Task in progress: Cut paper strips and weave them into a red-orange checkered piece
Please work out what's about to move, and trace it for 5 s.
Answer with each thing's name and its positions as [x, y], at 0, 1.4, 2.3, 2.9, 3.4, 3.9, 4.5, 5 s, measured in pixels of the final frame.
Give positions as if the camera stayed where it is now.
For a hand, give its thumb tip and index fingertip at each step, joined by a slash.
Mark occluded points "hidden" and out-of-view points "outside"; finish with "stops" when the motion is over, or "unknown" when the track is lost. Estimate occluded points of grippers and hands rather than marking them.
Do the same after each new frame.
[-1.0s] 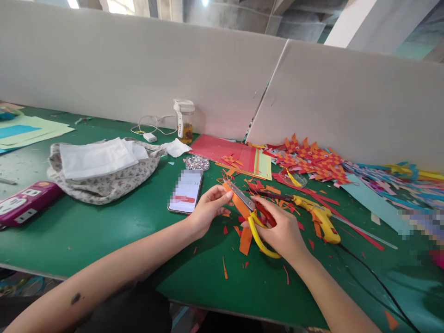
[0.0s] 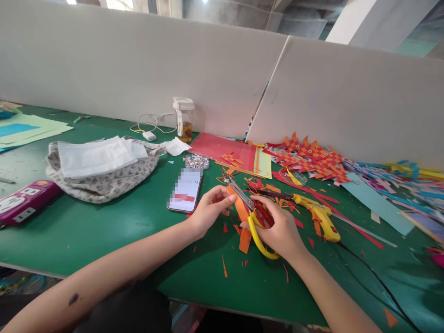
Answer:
scissors with yellow and red handles: [254, 213] [270, 214] [266, 215] [259, 216] stops
orange paper strip: [239, 205] [236, 248] [239, 201] stops
left hand: [237, 196]/[230, 202] [248, 235]/[243, 233] [237, 197]/[232, 202] [235, 195]/[234, 199] [236, 196]/[236, 199] [236, 196]/[235, 201] stops
right hand: [247, 221]/[252, 199] [253, 220]/[254, 206] [252, 218]/[258, 193] [248, 223]/[252, 198] [248, 223]/[253, 201] [250, 223]/[253, 203] [250, 220]/[254, 205] [250, 221]/[253, 199]

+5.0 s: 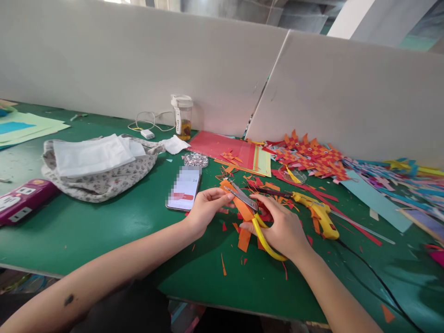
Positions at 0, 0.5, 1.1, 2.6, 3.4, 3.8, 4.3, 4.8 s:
scissors with yellow and red handles: [257, 214] [258, 215] [259, 215] [258, 214] [273, 210] [273, 210] [273, 207] [278, 208]
orange paper strip: [238, 202] [239, 203] [239, 203] [239, 202] [242, 209] [248, 242] [246, 237] [243, 215]
left hand: [234, 195]/[231, 200] [235, 196]/[232, 201] [235, 196]/[233, 202] [236, 195]/[231, 202] [242, 203]/[235, 206] [252, 233]/[245, 233] [252, 230]/[245, 229] [248, 215]/[244, 216]
right hand: [249, 219]/[252, 197] [248, 220]/[253, 202] [247, 221]/[254, 203] [248, 220]/[255, 205] [254, 213]/[261, 202] [253, 216]/[256, 202] [255, 211]/[259, 198] [259, 211]/[263, 198]

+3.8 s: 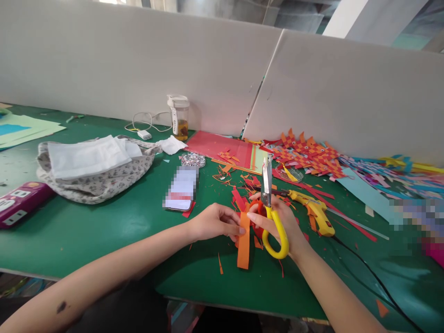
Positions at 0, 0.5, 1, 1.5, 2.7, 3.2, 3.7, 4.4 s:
scissors with yellow and red handles: [268, 208] [269, 205] [274, 206] [280, 202] [271, 206] [270, 207] [271, 206] [261, 210]
orange paper strip: [244, 240] [243, 235] [239, 214] [243, 199] [233, 199] [233, 199] [234, 200] [223, 187]
left hand: [248, 232]/[241, 231] [248, 229]/[241, 228] [244, 214]/[241, 214] [228, 191]/[224, 188] [238, 203]/[235, 199] [237, 203]/[235, 200] [238, 205]/[237, 200] [234, 197]/[227, 190]
right hand: [249, 215]/[252, 201] [251, 210]/[255, 197] [254, 209]/[259, 197] [259, 205]/[265, 191] [251, 210]/[257, 196] [249, 215]/[255, 198] [250, 210]/[255, 196] [249, 214]/[255, 189]

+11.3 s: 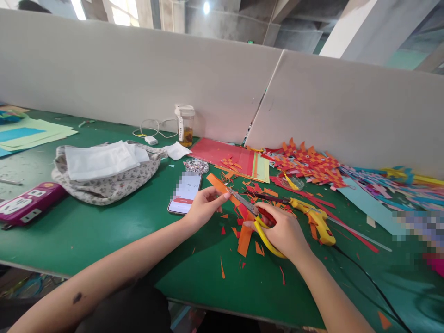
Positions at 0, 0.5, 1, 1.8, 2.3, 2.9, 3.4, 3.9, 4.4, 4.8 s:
orange paper strip: [228, 194] [228, 195] [230, 198] [231, 198] [233, 195] [231, 198] [233, 200] [234, 202] stops
left hand: [231, 193]/[224, 201] [233, 195]/[223, 203] [234, 198]/[225, 206] [237, 200]/[227, 207] [231, 194]/[226, 198] [233, 194]/[225, 201] [234, 197]/[225, 204] [236, 200]/[230, 204] stops

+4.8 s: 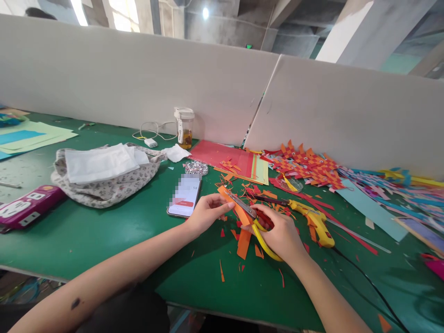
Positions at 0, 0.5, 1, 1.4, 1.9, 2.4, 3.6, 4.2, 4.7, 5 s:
scissors with yellow and red handles: [257, 219] [257, 219] [257, 219] [256, 220] [257, 220] [257, 220] [265, 214] [260, 219] [264, 219] [265, 218]
orange paper strip: [236, 206] [237, 206] [236, 207] [237, 209] [238, 211] [239, 214] [240, 219] [242, 220] [244, 217] [243, 217]
left hand: [237, 204]/[232, 207] [230, 194]/[225, 201] [229, 195]/[224, 203] [231, 197]/[225, 204] [232, 199]/[227, 206] [235, 200]/[230, 208] [240, 207]/[231, 212] [239, 208]/[231, 212] [231, 198]/[231, 204] [247, 222]/[239, 222]
right hand: [250, 223]/[251, 209] [250, 222]/[253, 208] [250, 224]/[252, 209] [250, 225]/[251, 209] [254, 223]/[251, 209] [255, 222]/[251, 210] [255, 214]/[259, 205] [247, 226]/[249, 211] [250, 226]/[249, 210] [250, 224]/[249, 210]

